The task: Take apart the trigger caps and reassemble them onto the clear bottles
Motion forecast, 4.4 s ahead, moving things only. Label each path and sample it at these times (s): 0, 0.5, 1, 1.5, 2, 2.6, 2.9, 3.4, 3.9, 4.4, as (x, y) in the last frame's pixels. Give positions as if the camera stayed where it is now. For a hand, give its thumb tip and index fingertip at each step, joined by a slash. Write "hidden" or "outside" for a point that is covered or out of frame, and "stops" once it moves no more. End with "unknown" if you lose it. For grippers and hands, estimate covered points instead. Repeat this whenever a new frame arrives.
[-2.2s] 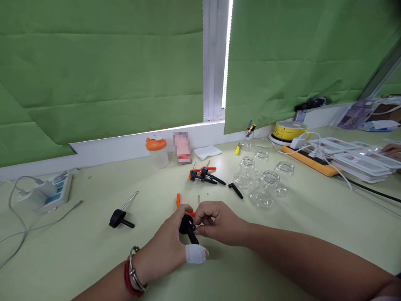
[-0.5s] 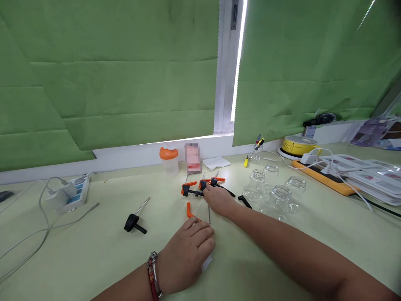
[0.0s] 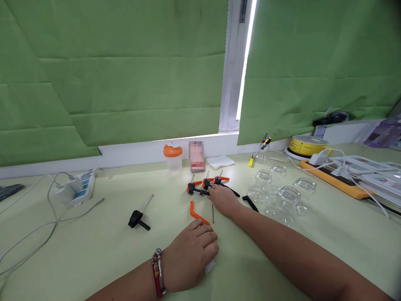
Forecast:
black cap body with metal spout: (136, 219) (136, 219) (139, 217) (170, 210) (190, 228) (190, 231) (193, 232) (200, 234) (202, 240) (203, 242)
orange trigger lever: (196, 214) (196, 214) (198, 213) (214, 186) (229, 207) (231, 208) (230, 216) (229, 225) (229, 230) (227, 240)
left hand: (207, 257)/(218, 258) (185, 214)/(188, 215) (151, 217)/(141, 216) (173, 214)/(169, 213) (195, 233)/(193, 229) (197, 237)/(195, 232) (201, 239)/(198, 230) (211, 240)/(210, 228) (214, 248)/(208, 234) (212, 258)/(212, 235)
right hand: (209, 197)/(211, 195) (210, 194)/(212, 196) (199, 222)/(206, 222) (212, 192)/(216, 201) (225, 214)/(229, 224) (227, 216)/(229, 227) (226, 219)/(229, 230) (226, 233)/(227, 239) (228, 242)/(230, 246) (228, 243)/(226, 249)

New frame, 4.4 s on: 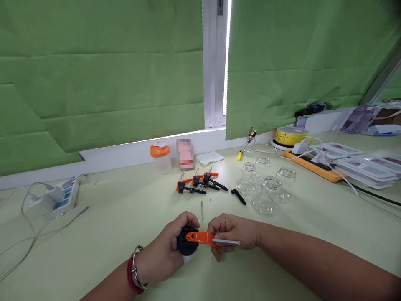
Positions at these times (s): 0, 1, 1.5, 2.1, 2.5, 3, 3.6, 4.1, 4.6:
black cap body with metal spout: (187, 241) (178, 219) (186, 222) (199, 239) (200, 244) (203, 247) (201, 236) (193, 224) (186, 216)
orange trigger lever: (202, 238) (188, 209) (194, 213) (209, 229) (208, 232) (204, 237) (198, 223) (194, 215) (188, 208)
thin metal rod: (202, 210) (200, 227) (199, 236) (204, 223) (202, 221) (201, 231) hidden hidden hidden
left hand: (198, 255)/(198, 232) (174, 205)/(182, 201) (182, 209)/(189, 204) (197, 220)/(211, 220) (197, 224)/(214, 223) (201, 227)/(213, 237) (209, 250)/(219, 229) (204, 228)/(202, 222) (195, 217)/(193, 219)
right hand: (214, 239)/(213, 244) (211, 226)/(198, 221) (209, 265)/(209, 270) (217, 214)/(212, 215) (214, 214)/(210, 213) (207, 225)/(201, 228) (205, 249)/(189, 245) (209, 216)/(202, 207) (213, 201)/(210, 205)

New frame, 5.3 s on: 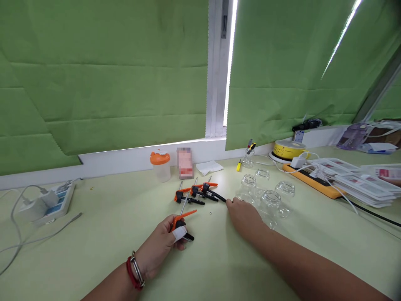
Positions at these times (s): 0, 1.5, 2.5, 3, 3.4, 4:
black cap body with metal spout: (180, 227) (177, 223) (180, 234) (181, 238) (182, 232) (188, 232)
black plastic handle: hidden (204, 224) (206, 241) (201, 244) (205, 243) (208, 257)
thin metal rod: hidden (184, 233) (191, 243) (192, 245) (192, 243) hidden
left hand: (188, 225)/(187, 226) (185, 220)/(184, 218) (198, 243)/(191, 230) (200, 245)/(192, 229) (198, 268)/(177, 215) (210, 269)/(190, 213)
right hand: (240, 212)/(231, 210) (214, 228)/(202, 224) (210, 247)/(199, 239) (212, 252)/(194, 241) (204, 249)/(193, 241) (203, 252)/(192, 249)

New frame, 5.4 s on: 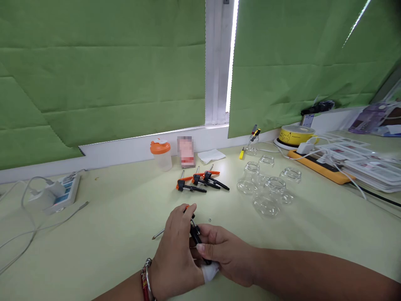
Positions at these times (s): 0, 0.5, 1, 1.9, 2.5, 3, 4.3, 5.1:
black cap body with metal spout: (192, 224) (185, 231) (188, 242) (189, 243) (195, 252) (196, 253) stops
orange trigger lever: hidden (166, 261) (169, 261) (170, 261) (174, 266) stops
tiny metal clip: (210, 220) (210, 220) (208, 221) (203, 224) hidden hidden hidden hidden
left hand: (208, 257)/(197, 206) (189, 238)/(187, 209) (191, 227)/(193, 219) (194, 230)/(195, 221) (201, 238)/(202, 230) (202, 241)/(204, 231) (201, 244)/(205, 234) (201, 246)/(204, 235)
right hand: (199, 252)/(188, 244) (211, 218)/(207, 217) (214, 221)/(209, 223) (205, 227)/(200, 228) (198, 245)/(197, 244) (197, 249)/(198, 245) (194, 256)/(201, 245) (196, 257)/(202, 245)

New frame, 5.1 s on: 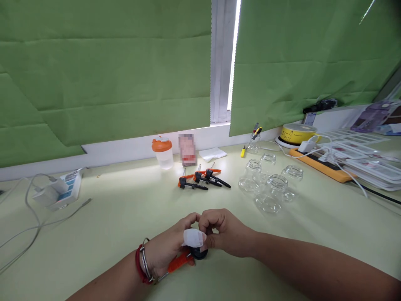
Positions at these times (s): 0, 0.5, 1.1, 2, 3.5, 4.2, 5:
left hand: (204, 242)/(206, 231) (204, 240)/(207, 230) (204, 239)/(208, 230) (204, 236)/(207, 230) (205, 232)/(207, 230) (203, 229)/(205, 233) (203, 233)/(203, 236)

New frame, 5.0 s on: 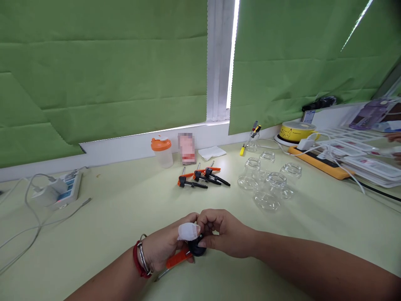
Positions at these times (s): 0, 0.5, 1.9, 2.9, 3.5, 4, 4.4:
black cap body with metal spout: (197, 246) (187, 207) (159, 196) (170, 226) (168, 212) (170, 203) (172, 200)
orange trigger lever: (177, 258) (186, 198) hidden hidden hidden hidden hidden
black plastic handle: hidden (204, 242) (174, 195) (187, 237) (185, 220) (183, 208) (184, 205)
black and orange trigger cap: (184, 181) (184, 181) (181, 184) (181, 222) (179, 208) (183, 196) (185, 194)
black and orange trigger cap: (198, 175) (198, 175) (193, 183) (190, 221) (187, 207) (197, 190) (199, 191)
black and orange trigger cap: (209, 172) (209, 172) hidden (206, 214) (208, 204) (210, 197) (211, 192)
left hand: (202, 230)/(203, 233) (212, 257)/(198, 203) (171, 196)/(168, 182) (181, 243)/(191, 206) (178, 226)/(184, 198) (182, 210)/(180, 186) (181, 204)/(177, 184)
right hand: (200, 250)/(202, 236) (201, 232)/(198, 248) (190, 191)/(187, 176) (186, 236)/(182, 211) (183, 219)/(179, 199) (192, 193)/(190, 178) (206, 193)/(206, 191)

